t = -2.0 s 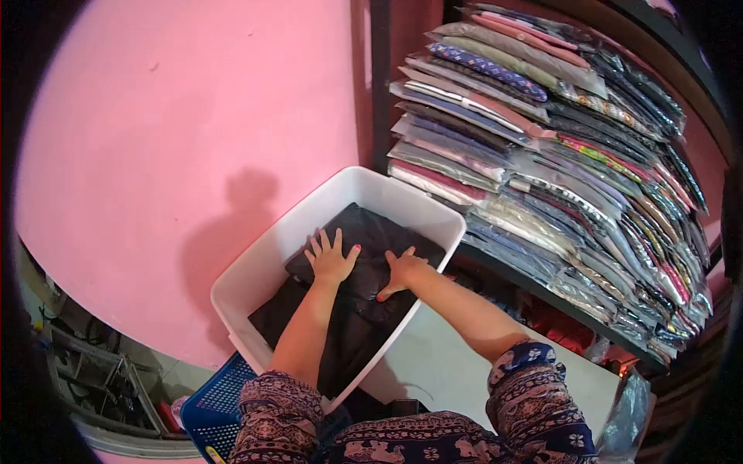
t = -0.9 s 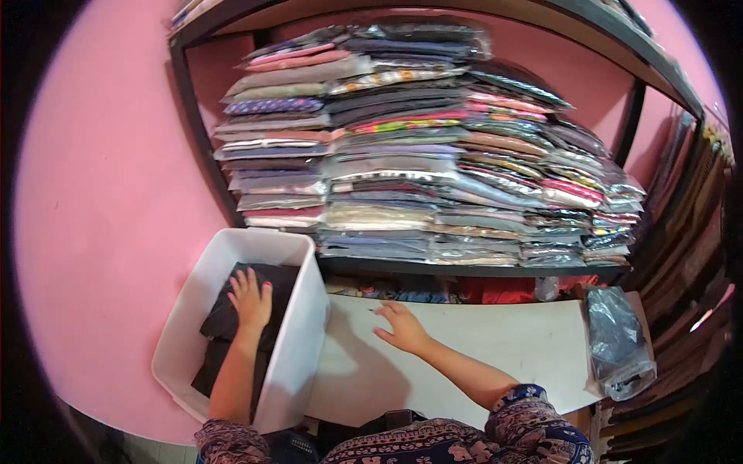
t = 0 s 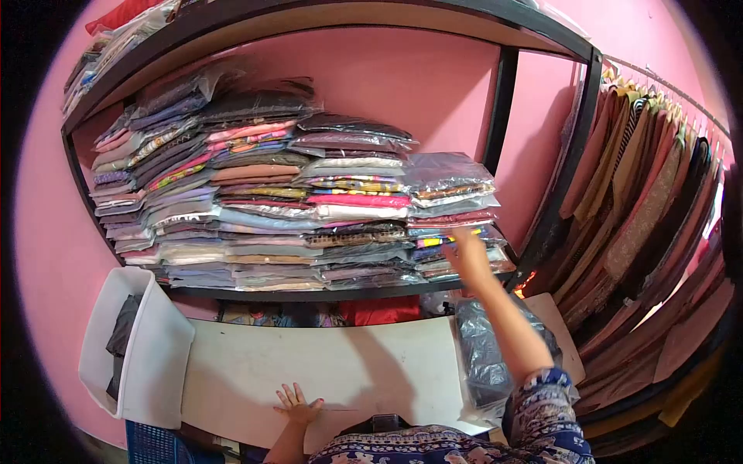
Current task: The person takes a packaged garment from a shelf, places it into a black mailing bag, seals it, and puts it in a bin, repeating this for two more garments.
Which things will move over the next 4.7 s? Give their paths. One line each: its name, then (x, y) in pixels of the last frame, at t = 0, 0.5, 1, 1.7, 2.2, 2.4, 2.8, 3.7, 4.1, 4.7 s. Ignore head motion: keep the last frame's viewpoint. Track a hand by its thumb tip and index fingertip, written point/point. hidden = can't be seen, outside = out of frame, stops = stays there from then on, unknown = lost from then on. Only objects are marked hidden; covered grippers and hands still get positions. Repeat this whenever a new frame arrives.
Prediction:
lavender garment in clear plastic: (448, 173) (446, 171) (444, 256) (366, 399) (361, 386) (363, 386) (359, 386) (371, 397) (371, 397) hidden
orange printed garment in clear plastic: hidden hidden (446, 176) (446, 176) (446, 176) (443, 174) (438, 167) (401, 320) (388, 366) (450, 150)
white patterned garment in clear plastic: hidden hidden hidden hidden hidden hidden hidden (417, 289) (383, 395) (360, 387)
left hand: (326, 401)/(294, 385) (326, 401)/(293, 385) (322, 391)/(299, 378) (351, 427)/(345, 426) (330, 406)/(314, 391) (329, 403)/(315, 383) (323, 401)/(314, 385) (343, 351)/(365, 349) (364, 378)/(367, 368) (338, 400)/(343, 394)
right hand: (447, 251)/(447, 236) (455, 184)/(449, 174) (485, 266)/(479, 251) (381, 409)/(380, 383) (426, 243)/(424, 230) (444, 195)/(436, 185) (451, 180)/(448, 169) (422, 363)/(417, 356) (416, 373)/(417, 367) (470, 194)/(469, 181)

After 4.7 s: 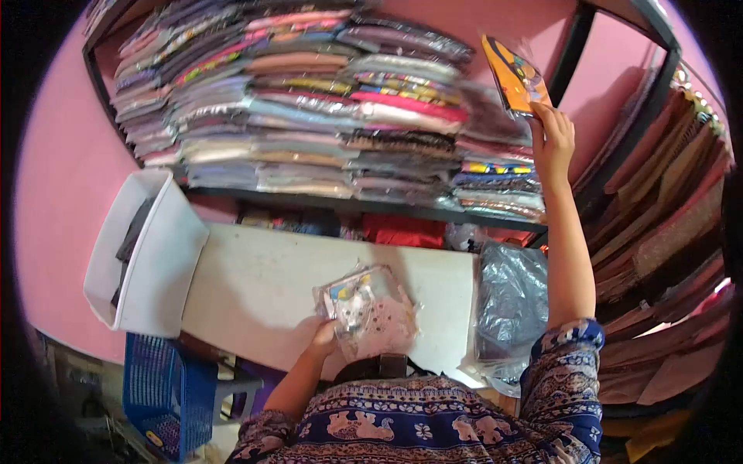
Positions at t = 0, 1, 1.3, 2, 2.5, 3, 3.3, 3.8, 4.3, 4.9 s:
orange printed garment in clear plastic: (517, 77) (506, 110) stops
white patterned garment in clear plastic: (369, 311) (360, 310) (354, 315) (361, 317) (366, 316) (360, 317) stops
black plastic mailing bag: hidden hidden hidden hidden hidden (532, 370) (529, 366) (542, 368) (581, 371) (621, 360)
left hand: (344, 321)/(350, 315) (339, 332)/(322, 321) (331, 322)/(313, 304) (329, 358)/(312, 336) (385, 355)/(382, 338) (522, 378)/(527, 350) (518, 372)/(523, 343) (530, 361)/(533, 335) (562, 377)/(566, 350) (595, 319)/(591, 314)
right hand: (535, 124)/(537, 109) (391, 306)/(394, 286) (382, 325)/(390, 298) (435, 376)/(441, 360) (532, 362)/(537, 345) (526, 361)/(525, 348) (525, 352)/(525, 344) (544, 345)/(540, 342) (569, 352)/(570, 349) (626, 327)/(635, 301)

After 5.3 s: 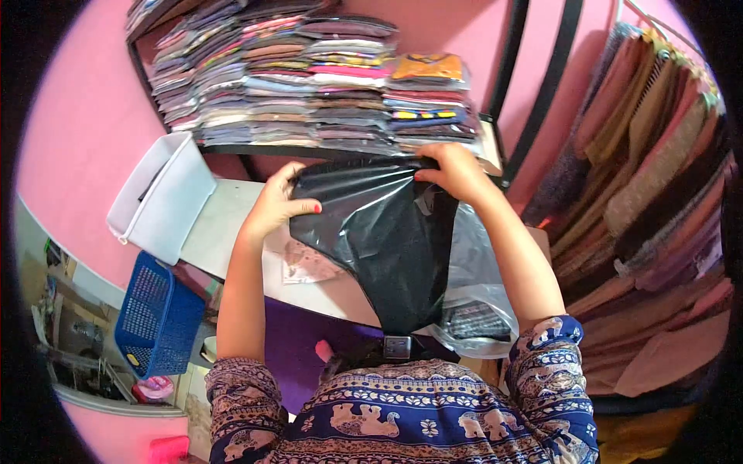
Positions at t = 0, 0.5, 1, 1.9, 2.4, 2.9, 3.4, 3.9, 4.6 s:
white patterned garment in clear plastic: (309, 258) (309, 258) (309, 258) (307, 248) (307, 237) (308, 234) (307, 232) (275, 245) (272, 260)
black plastic mailing bag: (378, 234) (219, 202) (223, 235) (231, 229) (231, 229) (230, 227) (232, 230) (238, 224) (245, 220)
left hand: (319, 205)/(313, 171) (167, 186)/(160, 165) (221, 275)/(224, 259) (287, 254)/(279, 245) (302, 237)/(307, 241) (255, 245)/(251, 241) (248, 245)/(249, 242) (247, 231)/(250, 226) (250, 235)/(254, 225)
right hand: (417, 177)/(417, 158) (237, 148)/(234, 137) (280, 240)/(269, 232) (327, 245)/(339, 247) (309, 248)/(327, 231) (320, 249)/(324, 224) (318, 249)/(321, 222) (288, 262)/(285, 237) (268, 254)/(281, 247)

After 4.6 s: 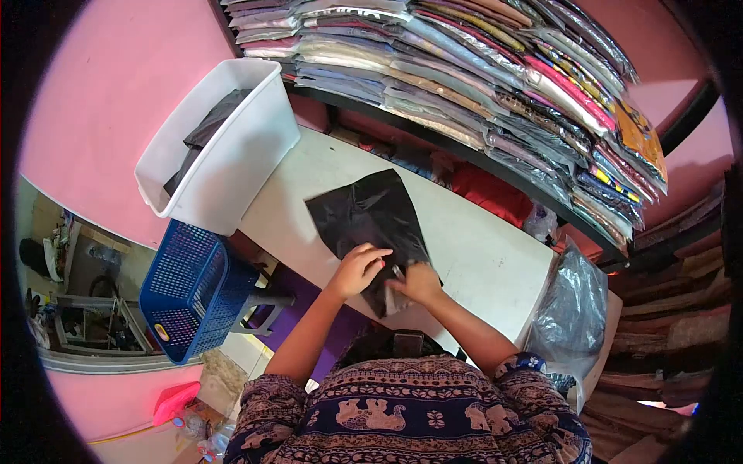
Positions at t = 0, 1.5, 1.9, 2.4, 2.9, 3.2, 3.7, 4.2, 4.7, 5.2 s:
white patterned garment in clear plastic: (395, 290) (403, 293) (411, 267) hidden hidden hidden hidden hidden hidden hidden
black plastic mailing bag: (369, 232) (377, 235) (402, 254) (431, 199) (402, 251) (397, 246) stops
left hand: (380, 263)/(389, 251) (369, 304)/(365, 306) (341, 278)/(352, 276) (335, 201)/(347, 189) (346, 274)/(336, 264) (395, 258)/(387, 231) (395, 258)/(388, 231) (396, 222)/(391, 199) (368, 204)/(350, 187) (372, 264)/(364, 237)
right hand: (392, 282)/(407, 273) (441, 274)/(446, 271) (472, 246)/(479, 252) (527, 189)/(536, 196) (453, 277)/(463, 263) (410, 254)/(417, 229) (409, 256)/(416, 230) (397, 220)/(397, 197) (427, 205)/(438, 191) (436, 264)/(439, 242)

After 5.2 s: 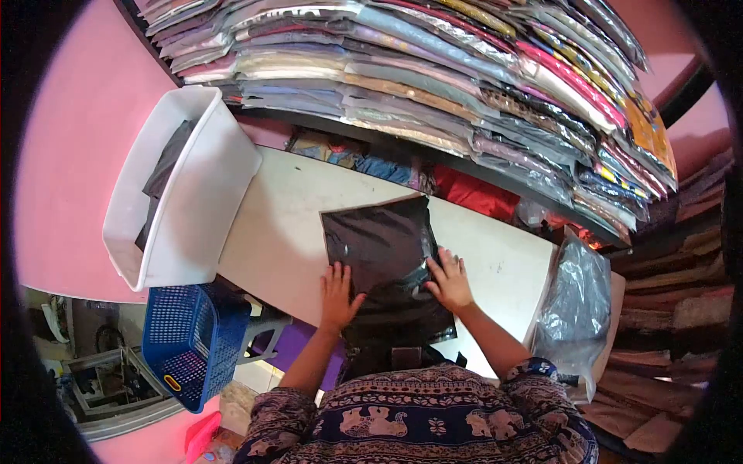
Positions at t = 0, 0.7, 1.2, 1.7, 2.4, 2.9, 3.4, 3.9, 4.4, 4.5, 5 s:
black plastic mailing bag: (385, 267) (387, 275) (385, 258) (383, 276) (381, 293) (381, 294) (381, 292) (380, 291) (372, 318) (351, 322) (67, 256)
left hand: (362, 295)/(347, 269) (345, 348)/(350, 338) (296, 244)/(294, 254) (319, 316)/(316, 325) (333, 329)/(332, 329) (356, 345)/(345, 325) (362, 351)/(364, 323) (349, 343)/(355, 323) (306, 340)/(308, 328) (279, 335)/(278, 324) (61, 315)/(54, 300)
right hand: (430, 285)/(430, 261) (454, 321)/(447, 317) (473, 238)/(472, 244) (469, 297)/(468, 302) (442, 302)/(445, 304) (438, 305)/(445, 300) (417, 331)/(403, 313) (444, 318)/(437, 297) (442, 295)/(437, 293) (425, 278)/(423, 277) (81, 147)/(81, 149)

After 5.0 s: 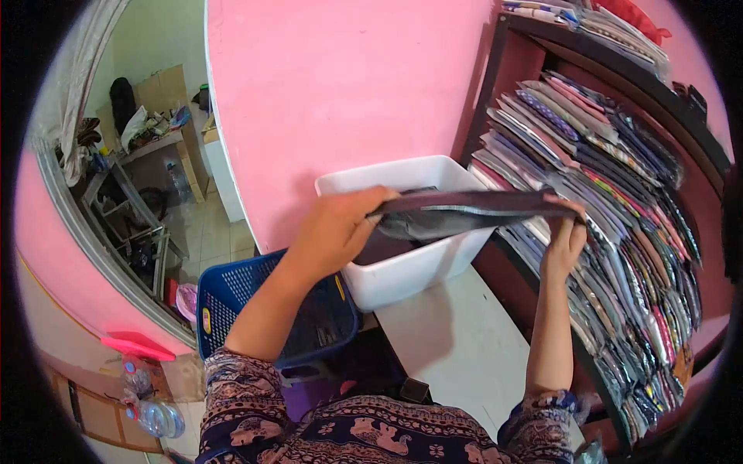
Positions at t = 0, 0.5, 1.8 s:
black plastic mailing bag: (464, 213) (385, 213) (394, 228)
left hand: (381, 216)/(394, 199) (332, 193)/(335, 195) (334, 198)/(332, 188)
right hand: (567, 211)/(556, 204) (426, 165)/(427, 172) (404, 259)/(397, 219)

